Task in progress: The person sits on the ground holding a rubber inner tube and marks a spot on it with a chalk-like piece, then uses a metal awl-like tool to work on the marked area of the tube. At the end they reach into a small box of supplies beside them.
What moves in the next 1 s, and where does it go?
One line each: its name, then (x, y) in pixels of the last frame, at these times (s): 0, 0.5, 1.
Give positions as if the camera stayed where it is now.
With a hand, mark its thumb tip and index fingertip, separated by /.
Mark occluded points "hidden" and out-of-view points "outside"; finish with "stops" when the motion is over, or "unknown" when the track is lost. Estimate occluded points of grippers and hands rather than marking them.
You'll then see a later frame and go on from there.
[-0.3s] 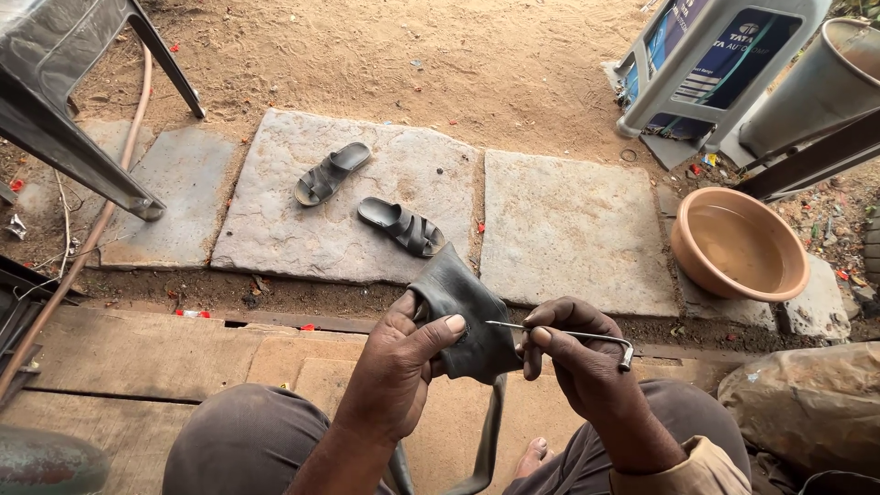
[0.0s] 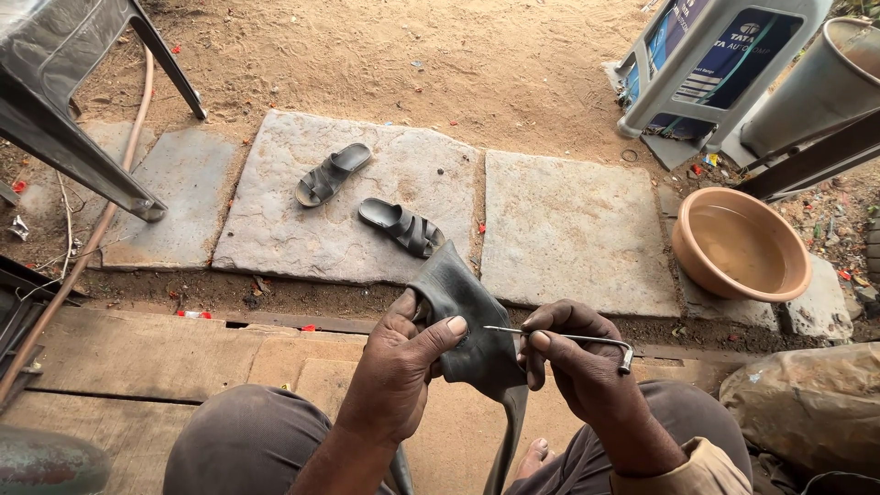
black rubber inner tube: (465, 327) (468, 324) (362, 282)
left hand: (456, 322)/(457, 285) (453, 319)/(459, 289) (327, 282)/(339, 263)
right hand: (542, 337)/(531, 326) (549, 332)/(539, 322) (753, 361)/(736, 362)

